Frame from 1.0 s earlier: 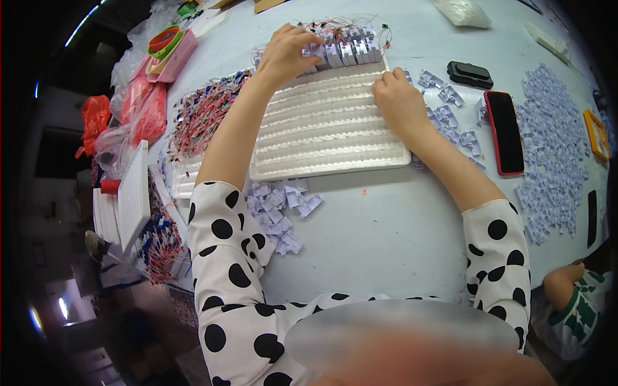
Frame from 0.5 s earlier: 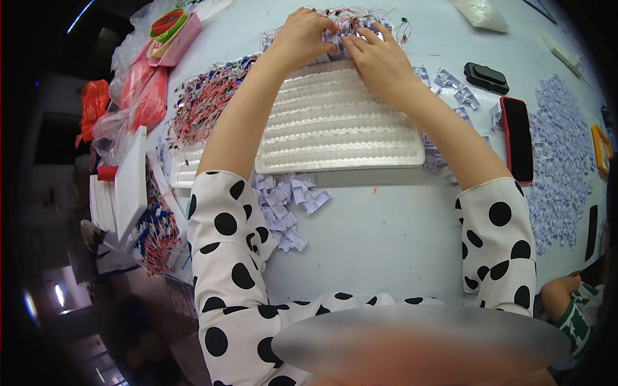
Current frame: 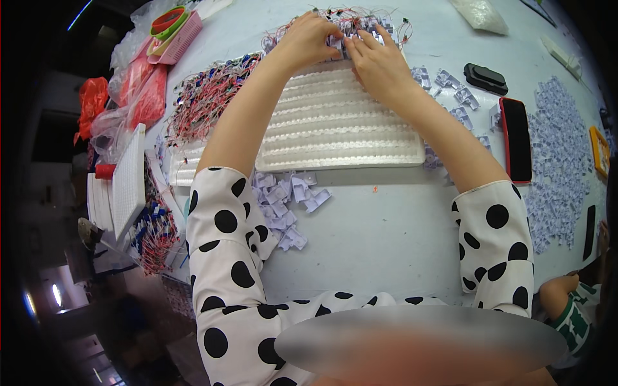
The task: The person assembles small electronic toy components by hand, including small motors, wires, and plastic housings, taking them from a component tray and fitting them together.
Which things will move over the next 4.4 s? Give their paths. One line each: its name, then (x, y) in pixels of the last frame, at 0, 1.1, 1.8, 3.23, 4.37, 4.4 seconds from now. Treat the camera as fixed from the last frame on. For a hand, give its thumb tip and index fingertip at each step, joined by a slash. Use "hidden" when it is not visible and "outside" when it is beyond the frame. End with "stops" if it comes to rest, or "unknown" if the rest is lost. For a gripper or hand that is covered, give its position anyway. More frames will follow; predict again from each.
small lavender plastic housing with wires: (335, 43) (346, 40) (347, 38) (353, 40) (359, 39) (358, 39)
left hand: (336, 52)/(338, 36) (351, 51)/(352, 29) (351, 48)/(349, 30) (359, 55)/(358, 31) stops
right hand: (360, 63)/(350, 38) (380, 74)/(376, 54) (362, 104)/(371, 86) stops

